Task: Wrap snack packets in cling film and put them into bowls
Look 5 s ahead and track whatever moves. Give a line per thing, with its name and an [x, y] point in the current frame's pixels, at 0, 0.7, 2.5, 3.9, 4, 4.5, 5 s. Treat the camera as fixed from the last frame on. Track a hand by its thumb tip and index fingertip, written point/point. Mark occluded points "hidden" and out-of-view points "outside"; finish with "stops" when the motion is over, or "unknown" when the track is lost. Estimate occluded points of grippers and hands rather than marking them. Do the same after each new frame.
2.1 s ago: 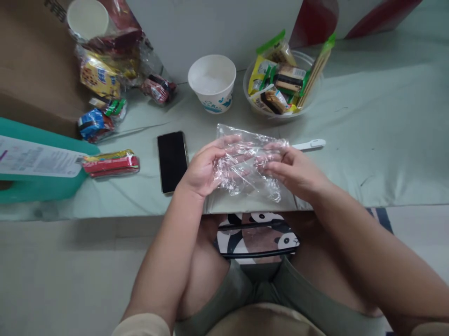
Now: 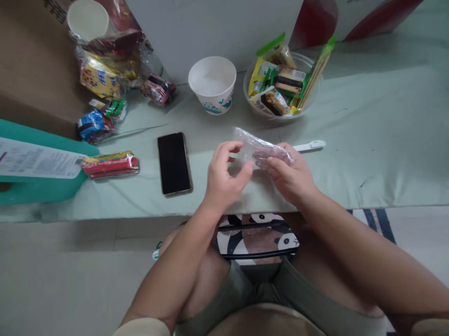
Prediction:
white paper bowl with blue print: [212, 84] [212, 84] [212, 84] [212, 84] [212, 84] [212, 84] [258, 51]
clear bowl of snack packets: [282, 86] [282, 86] [282, 86] [282, 86] [282, 86] [281, 85] [380, 86]
left hand: [247, 158]/[243, 149] [252, 155]/[249, 144] [213, 140]/[212, 153] [242, 152]/[239, 155] [237, 148]/[237, 152] [218, 118]/[207, 104] [259, 84]/[257, 84]
right hand: [264, 158]/[272, 158] [250, 163]/[261, 159] [175, 61]/[191, 65] [201, 115]/[196, 110] [282, 123]/[288, 108] [290, 118]/[293, 119] [368, 125]/[367, 130]

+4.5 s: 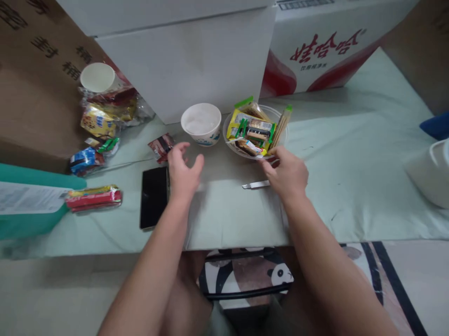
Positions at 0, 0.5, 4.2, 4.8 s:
white paper bowl with blue print: [201, 123] [233, 107] hidden hidden
clear bowl of snack packets: [254, 132] [337, 135] [404, 21] hidden
left hand: [200, 157]/[191, 145] [237, 128]/[236, 128] [355, 80]/[345, 86] [132, 177]/[125, 197]
right hand: [263, 159]/[268, 158] [331, 167]/[333, 169] unknown

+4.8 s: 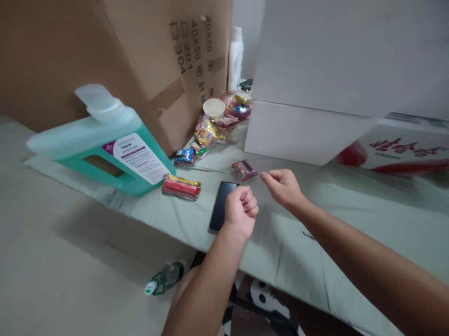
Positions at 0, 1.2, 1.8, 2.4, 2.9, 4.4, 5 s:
pink plastic bowl with gold rim: [236, 105] [236, 105] [231, 108] [226, 90] [204, 119] [354, 189] [340, 201]
white paper bowl with blue print: [214, 108] hidden [205, 119] stops
left hand: [249, 186]/[240, 198] [203, 163]/[208, 153] [199, 164]/[204, 156] [197, 164]/[201, 157] [168, 164]/[173, 171] [230, 187]/[236, 188] [208, 187]/[207, 189]

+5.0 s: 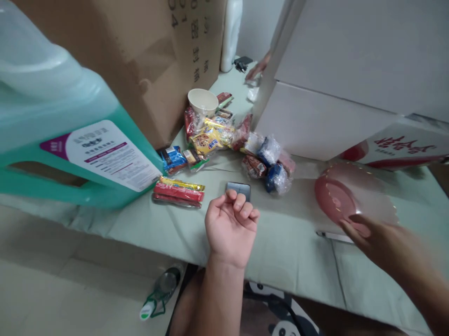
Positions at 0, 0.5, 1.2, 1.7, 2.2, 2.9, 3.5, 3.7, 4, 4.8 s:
pink plastic bowl with gold rim: [353, 199] [364, 198] [381, 196] stops
white paper bowl with blue print: [203, 103] [200, 103] [315, 213] [307, 205] [330, 185] stops
white utility knife: [335, 237] [335, 237] [335, 237] [335, 237] [335, 237] [354, 235] [351, 237] [356, 235] [353, 232] [349, 239]
blue snack packets: [277, 178] [277, 178] [277, 178] [277, 178] [277, 178] [278, 174] [281, 181] [280, 191] [294, 202] [298, 211]
clear cling film sheet: [281, 181] [281, 181] [281, 181] [281, 181] [281, 181] [283, 173] [288, 185] [288, 197] [300, 207] [306, 212]
left hand: [225, 195]/[228, 199] [206, 192]/[206, 198] [252, 194]/[262, 206] [306, 229]/[307, 225] [331, 205]/[327, 182] [291, 186]/[283, 184] [295, 189]/[281, 185] [300, 200]/[278, 185] [310, 218]/[298, 194] [309, 223]/[293, 205]
right hand: [340, 219]/[346, 220] [199, 114]/[206, 117] [327, 243]/[319, 243] [375, 235]/[372, 229] [388, 242]/[384, 238] [360, 244]/[354, 238] [348, 247]/[337, 244] [351, 248]/[337, 244] [339, 245]/[332, 231] [343, 243]/[339, 237]

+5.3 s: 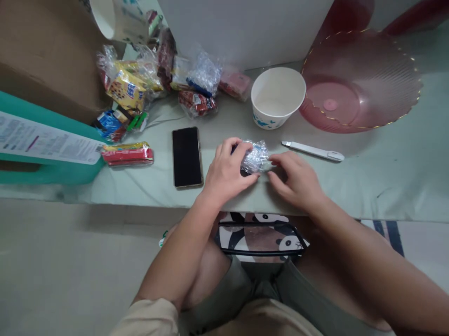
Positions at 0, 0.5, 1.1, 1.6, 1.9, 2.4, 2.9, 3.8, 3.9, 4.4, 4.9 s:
blue snack packets: [253, 158] [265, 157] [263, 162] [263, 166] [260, 153] [283, 142] [264, 146] [262, 148] [262, 148] [260, 152] [254, 153]
clear cling film sheet: [257, 157] [255, 154] [242, 148] [250, 144] [244, 144] [266, 133] [253, 145] [258, 147] [255, 145] [257, 152] [240, 142]
left hand: [255, 172]/[251, 151] [236, 139]/[234, 149] [219, 141]/[215, 146] [253, 138]/[244, 148] [226, 136]/[226, 145] [241, 126]/[234, 120] [218, 136]/[212, 131] [211, 125]/[207, 124] [222, 132]/[218, 121] [244, 145]/[244, 148] [232, 162]/[228, 169]
right hand: [272, 172]/[266, 162] [271, 169]/[269, 155] [265, 171]/[267, 163] [275, 164]/[269, 155] [309, 146]/[309, 149] [301, 155]/[306, 145] [294, 158]/[296, 147] [312, 149]/[304, 147] [301, 150]/[291, 140] [274, 159]/[268, 138] [269, 171]/[277, 177]

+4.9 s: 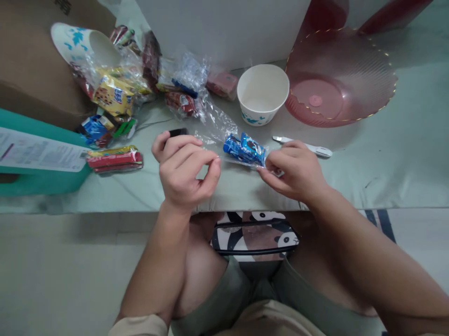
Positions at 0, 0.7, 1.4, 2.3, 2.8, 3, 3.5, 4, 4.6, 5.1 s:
blue snack packets: [244, 150] [249, 159] [242, 161] [353, 130] [330, 98] stops
clear cling film sheet: [228, 140] [242, 178] [243, 187] [247, 173] [245, 183] [247, 186] [256, 182] [272, 174] [259, 175] [258, 177]
left hand: [221, 160]/[218, 167] [229, 180]/[221, 153] [233, 162]/[229, 166] [202, 152]/[212, 150] [202, 160]/[209, 167] [199, 162]/[204, 168] [199, 136]/[198, 129] [235, 162]/[237, 144] [206, 128]/[207, 135] [211, 136]/[209, 142]
right hand: [259, 167]/[268, 173] [270, 170]/[270, 150] [244, 176]/[239, 153] [286, 139]/[291, 111] unknown

